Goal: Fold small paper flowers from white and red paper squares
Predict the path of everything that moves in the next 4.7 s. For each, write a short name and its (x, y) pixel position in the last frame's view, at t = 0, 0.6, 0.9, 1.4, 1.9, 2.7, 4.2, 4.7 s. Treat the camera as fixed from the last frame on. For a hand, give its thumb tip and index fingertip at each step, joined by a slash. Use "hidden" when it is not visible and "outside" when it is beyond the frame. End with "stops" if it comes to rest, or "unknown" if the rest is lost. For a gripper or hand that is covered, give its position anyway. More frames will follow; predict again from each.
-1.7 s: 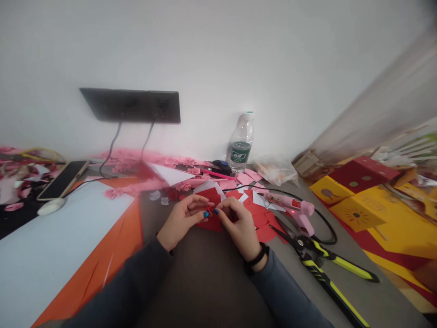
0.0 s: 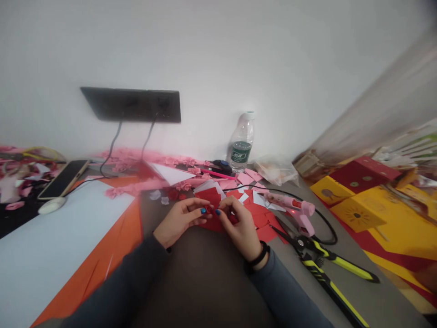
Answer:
left hand: (208, 210)/(210, 204) (210, 207)/(208, 209) (212, 211)/(211, 209) (210, 212)/(209, 205) (213, 214)/(214, 209) (212, 209)/(208, 213) (214, 219)/(214, 214) (211, 217)/(209, 209)

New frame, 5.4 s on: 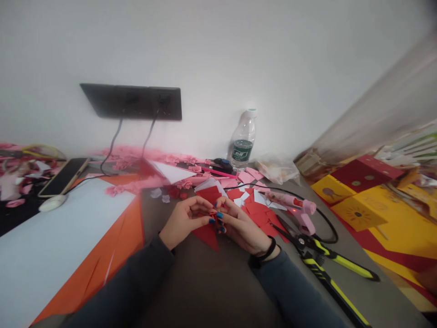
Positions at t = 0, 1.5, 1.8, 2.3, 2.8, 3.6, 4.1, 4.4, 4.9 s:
small red paper flower: (214, 217) (215, 214) (217, 220) (179, 201) (172, 205) (161, 210) stops
small red paper flower: (174, 191) (174, 191) (174, 191) (172, 192) (170, 192) (205, 212) (211, 208) (213, 210) (212, 214)
left hand: (214, 219)/(211, 209) (213, 221)/(218, 206) (218, 228)/(220, 214) (178, 205)/(180, 194) (171, 195)/(169, 189) (207, 216)/(204, 207) (210, 211)/(208, 205) (211, 212)/(210, 205) (213, 217)/(211, 210)
right hand: (217, 214)/(219, 208) (219, 208)/(222, 205) (236, 194)/(234, 198) (235, 194)/(232, 197) (230, 195)/(226, 197) (213, 208)/(213, 208) (213, 206)/(216, 209) (215, 208)/(216, 212) (216, 212)/(218, 209)

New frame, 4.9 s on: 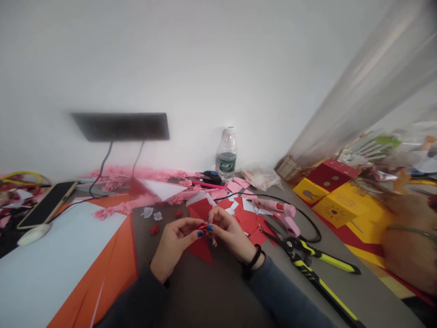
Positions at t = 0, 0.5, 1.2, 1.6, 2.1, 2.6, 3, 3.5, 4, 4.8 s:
small red paper flower: (204, 228) (203, 230) (206, 233) (206, 231) (205, 228) (206, 230) (205, 228) (204, 232) (206, 233) (167, 211)
left hand: (205, 230)/(203, 224) (209, 233)/(206, 226) (207, 235)/(207, 226) (208, 234)/(210, 227) (203, 230)/(203, 224) (206, 232)/(204, 227) (204, 228)/(204, 225) (206, 234)/(207, 227) (209, 234)/(210, 230) (165, 209)/(166, 209)
right hand: (208, 225)/(210, 222) (206, 224)/(209, 226) (210, 226)/(210, 220) (207, 222)/(208, 223) (207, 223)/(211, 226) (210, 222)/(211, 221) (210, 219)/(212, 221) (204, 226)/(209, 228) (209, 226)/(209, 220) (223, 212)/(217, 216)

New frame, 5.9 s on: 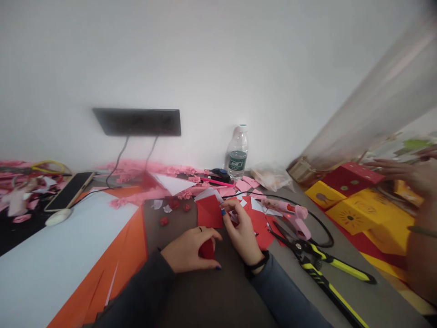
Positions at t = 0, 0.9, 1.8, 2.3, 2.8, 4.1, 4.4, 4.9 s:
red paper triangle: (207, 249) (214, 228) (214, 229) (214, 229) hidden hidden hidden hidden
white paper square: hidden hidden hidden hidden hidden (235, 198) (223, 215) (216, 206)
large folded white and red paper: (169, 184) (169, 184) (172, 181) (162, 179) (169, 183) stops
left hand: (217, 263)/(221, 243) (200, 231)/(214, 229) (168, 181)/(170, 185) (188, 188)/(193, 188) (213, 242)/(218, 220) (215, 236)/(226, 204) (218, 226)/(216, 195) (209, 215)/(207, 211)
right hand: (226, 213)/(222, 208) (226, 213)/(222, 209) (226, 212)/(222, 208) (227, 211)/(222, 198) (227, 213)/(215, 204) (246, 196)/(245, 196) (231, 202)/(229, 202) (226, 211)/(223, 203)

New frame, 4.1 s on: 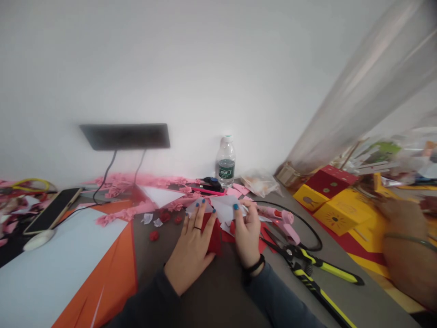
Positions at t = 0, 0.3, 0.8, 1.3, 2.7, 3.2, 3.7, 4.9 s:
white paper square: (225, 208) (213, 226) (206, 217) (208, 218) (210, 221) (208, 222) (213, 230) (204, 229)
left hand: (208, 248)/(217, 214) (210, 237)/(206, 206) (200, 227)/(199, 223) (203, 223)/(200, 235) (205, 227)/(209, 244) (198, 219)/(207, 228) (205, 228)/(208, 228) (202, 221)/(206, 225)
right hand: (235, 205)/(235, 205) (221, 212)/(220, 212) (216, 222)/(213, 213) (213, 217)/(217, 212) (217, 215)/(220, 225) (220, 214)/(219, 222) (219, 215)/(211, 220) (216, 226)/(203, 228)

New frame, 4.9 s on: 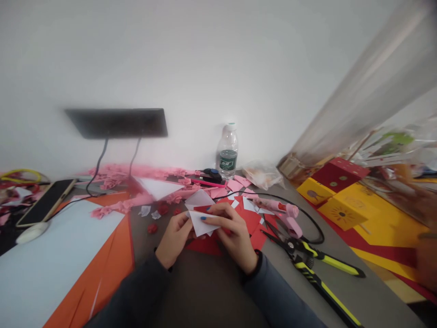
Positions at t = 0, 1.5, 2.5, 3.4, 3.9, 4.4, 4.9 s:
left hand: (201, 214)/(205, 218) (204, 221)/(202, 221) (203, 217)/(204, 221) (206, 221)/(204, 218) (207, 223)/(207, 218) (207, 223)/(213, 217) (205, 220)/(212, 216)
right hand: (216, 220)/(202, 222) (210, 217)/(213, 221) (205, 220)/(212, 227) (210, 220)/(210, 225) (204, 225)/(205, 229) (210, 217)/(212, 222) (211, 217)/(213, 223)

